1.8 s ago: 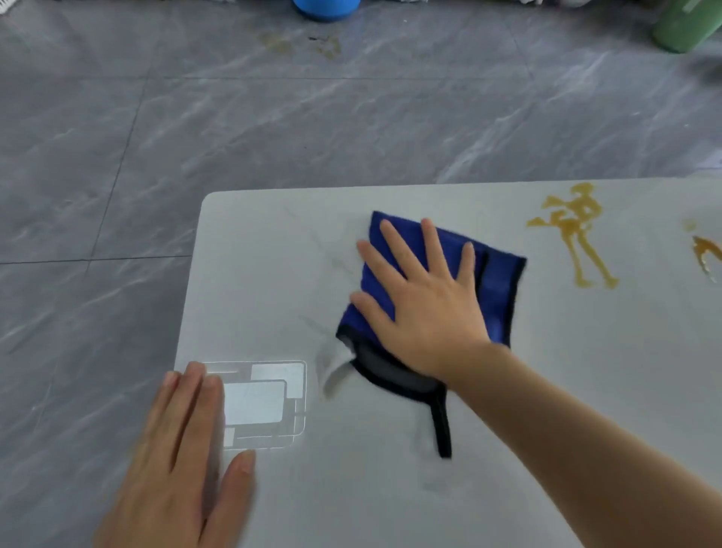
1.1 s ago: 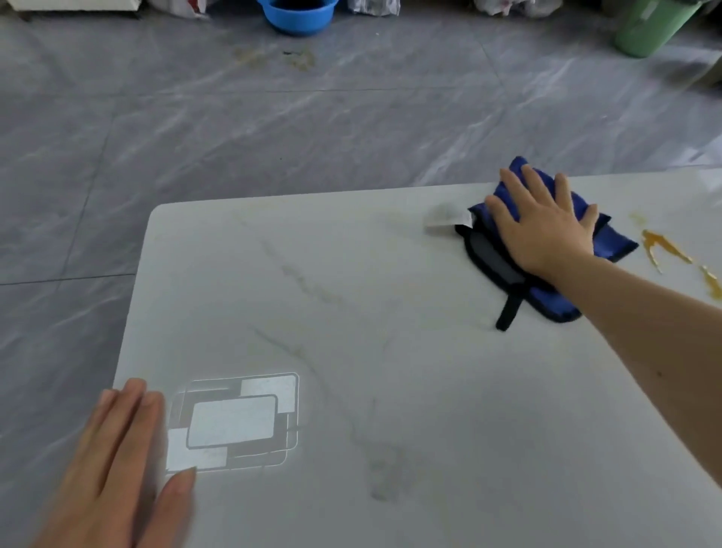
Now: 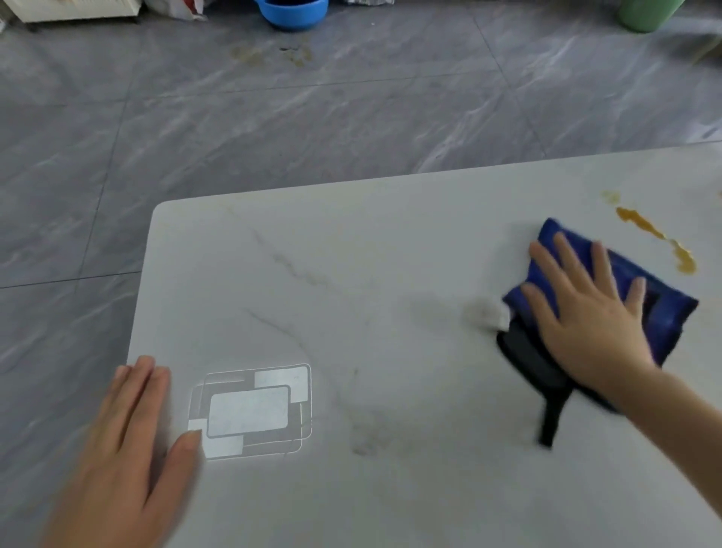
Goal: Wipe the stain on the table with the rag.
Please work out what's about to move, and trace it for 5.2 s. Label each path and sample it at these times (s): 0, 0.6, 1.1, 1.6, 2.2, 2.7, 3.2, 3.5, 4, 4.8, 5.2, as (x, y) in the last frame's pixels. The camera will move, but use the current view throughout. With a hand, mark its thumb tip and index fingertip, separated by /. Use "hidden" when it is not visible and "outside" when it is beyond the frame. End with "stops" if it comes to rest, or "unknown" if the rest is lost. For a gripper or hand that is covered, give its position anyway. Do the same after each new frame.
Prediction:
blue rag with black trim: (594, 316) (586, 358) (619, 358) outside outside (645, 238) (672, 240) outside outside (700, 206) outside
left hand: (198, 429)/(172, 368) (195, 430)/(165, 367) (513, 380)/(473, 333) (626, 340)/(565, 313) (626, 338)/(563, 304) (629, 336)/(567, 304) (632, 336)/(572, 304) (637, 335)/(575, 302) (638, 334)/(572, 302) stops
right hand: (526, 285)/(532, 242) (521, 340)/(521, 281) (614, 312)/(587, 297) outside (704, 278)/(672, 247) (607, 264)/(562, 219) (618, 254)/(586, 211) (674, 196)/(650, 171) outside/(693, 235) (660, 205)/(652, 161) (689, 184)/(682, 148)

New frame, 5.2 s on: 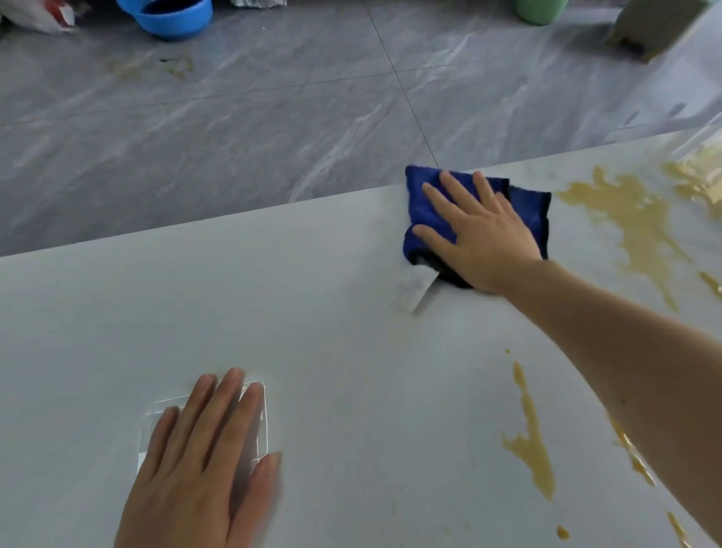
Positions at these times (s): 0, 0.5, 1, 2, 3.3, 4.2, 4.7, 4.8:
blue rag with black trim: (476, 226) (479, 289) (480, 380) (524, 474) (589, 487) outside outside outside
left hand: (275, 443)/(261, 391) (278, 443)/(265, 394) (280, 444)/(259, 397) (266, 455)/(252, 386) (267, 460)/(252, 382) (268, 465)/(251, 382) (262, 453)/(251, 380) (264, 452)/(251, 380)
right hand: (418, 227)/(428, 180) (417, 295)/(423, 231) (409, 401)/(410, 334) (436, 477)/(445, 399) (513, 469)/(520, 400) outside outside outside

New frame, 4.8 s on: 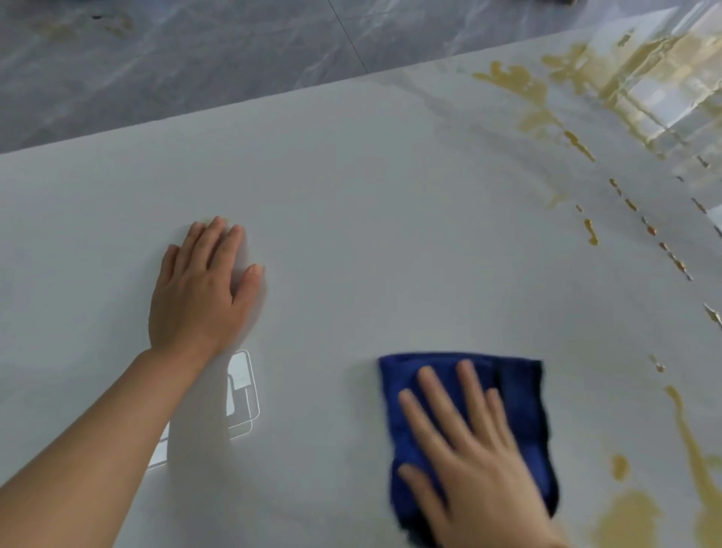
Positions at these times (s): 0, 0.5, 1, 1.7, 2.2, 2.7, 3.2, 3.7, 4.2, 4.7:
blue rag with black trim: (468, 443) (526, 405) (506, 450) (569, 470) outside outside outside outside outside outside
left hand: (250, 268)/(233, 231) (250, 269)/(233, 231) (250, 263)/(234, 228) outside outside outside outside outside outside outside
right hand: (398, 450)/(403, 391) (464, 400)/(474, 342) (452, 436)/(448, 398) (576, 434)/(570, 492) outside outside outside/(396, 540) outside/(487, 488) outside/(542, 475) outside/(623, 485)

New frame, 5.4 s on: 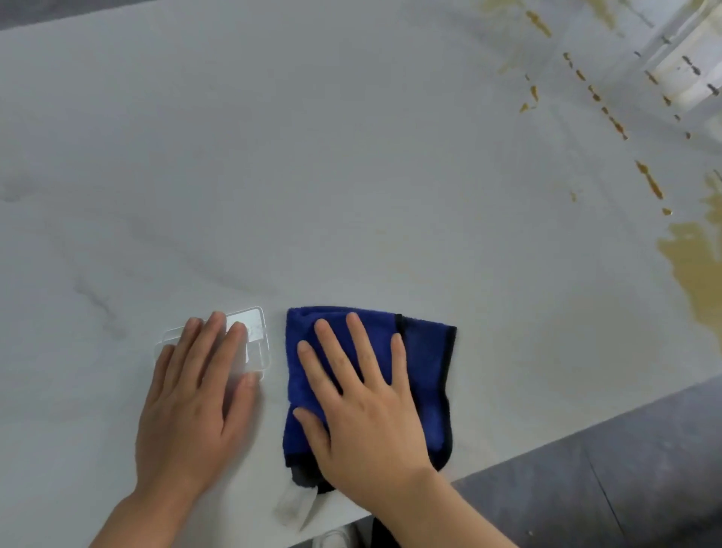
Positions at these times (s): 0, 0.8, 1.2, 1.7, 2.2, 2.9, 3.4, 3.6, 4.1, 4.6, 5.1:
blue rag with black trim: (369, 393) (368, 459) (488, 405) (429, 377) (425, 374) (444, 378) (430, 376) (458, 405) (404, 429) (518, 392) (675, 350)
left hand: (249, 373)/(234, 325) (251, 367)/(237, 330) (251, 366)/(237, 330) (257, 368)/(239, 331) (255, 365)/(239, 328) (255, 366)/(239, 327) (250, 371)/(236, 328) (251, 366)/(235, 327) (250, 372)/(235, 326) (259, 365)/(239, 327) (226, 370)/(214, 321)
right hand: (306, 404)/(316, 346) (292, 501)/(302, 420) (417, 398)/(437, 341) (381, 389)/(386, 346) (446, 328)/(450, 330) (480, 332)/(497, 304) (362, 395)/(368, 333) (379, 437)/(396, 360) (337, 459)/(334, 392) (445, 404)/(444, 347) (597, 347)/(613, 290)

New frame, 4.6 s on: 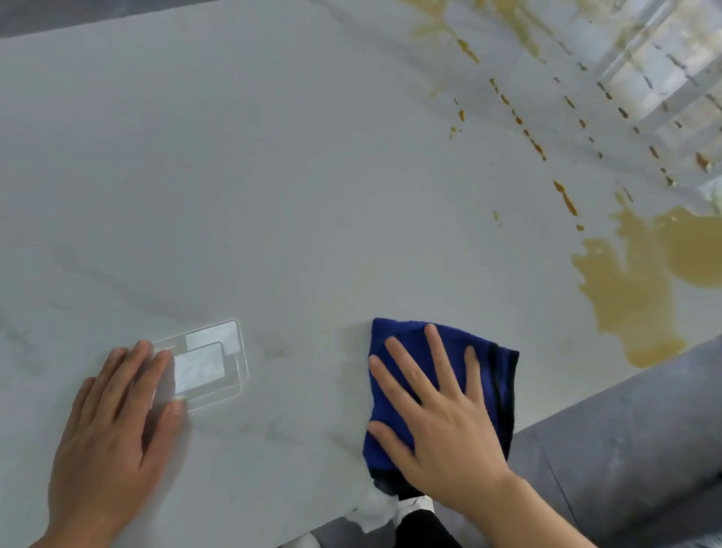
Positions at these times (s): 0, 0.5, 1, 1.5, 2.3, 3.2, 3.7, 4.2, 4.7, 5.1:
blue rag with black trim: (440, 407) (578, 361) (578, 355) (590, 333) (684, 258) (692, 267) (701, 266) (681, 222) (569, 198) (508, 169)
left hand: (180, 395)/(170, 355) (156, 399)/(146, 349) (436, 325)/(404, 289) (496, 277)/(465, 247) (509, 265)/(466, 247) (516, 263)/(473, 242) (514, 264)/(478, 239) (508, 264)/(474, 239) (504, 271)/(475, 238) (500, 268)/(472, 241)
right hand: (370, 423)/(375, 365) (512, 361)/(528, 305) (522, 350)/(515, 319) (532, 331)/(527, 291) (621, 255)/(621, 222) (631, 270)/(611, 240) (639, 277)/(623, 241) (616, 231)/(607, 201) (520, 209)/(509, 177) (469, 177)/(452, 144)

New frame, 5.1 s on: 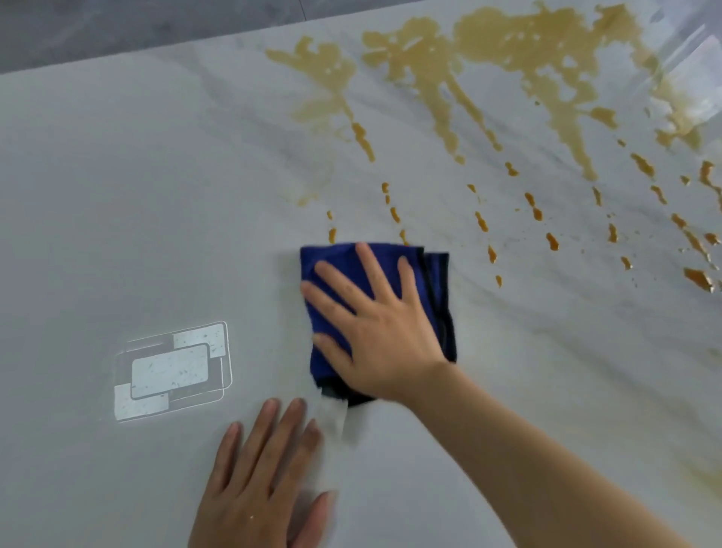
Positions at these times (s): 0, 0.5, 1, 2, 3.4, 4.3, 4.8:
blue rag with black trim: (378, 319) (373, 345) (454, 329) (650, 291) (562, 318) (347, 215) (378, 184)
left hand: (327, 475)/(311, 418) (326, 479)/(309, 419) (328, 479)/(314, 417) (336, 471)/(320, 417) (257, 250)/(230, 218) (252, 201)/(228, 172) (259, 190)/(229, 177)
right hand: (318, 332)/(311, 277) (308, 364)/(303, 306) (385, 340)/(393, 284) (577, 272)/(599, 231) (491, 311)/(496, 274) (282, 223)/(278, 179) (318, 188)/(312, 149)

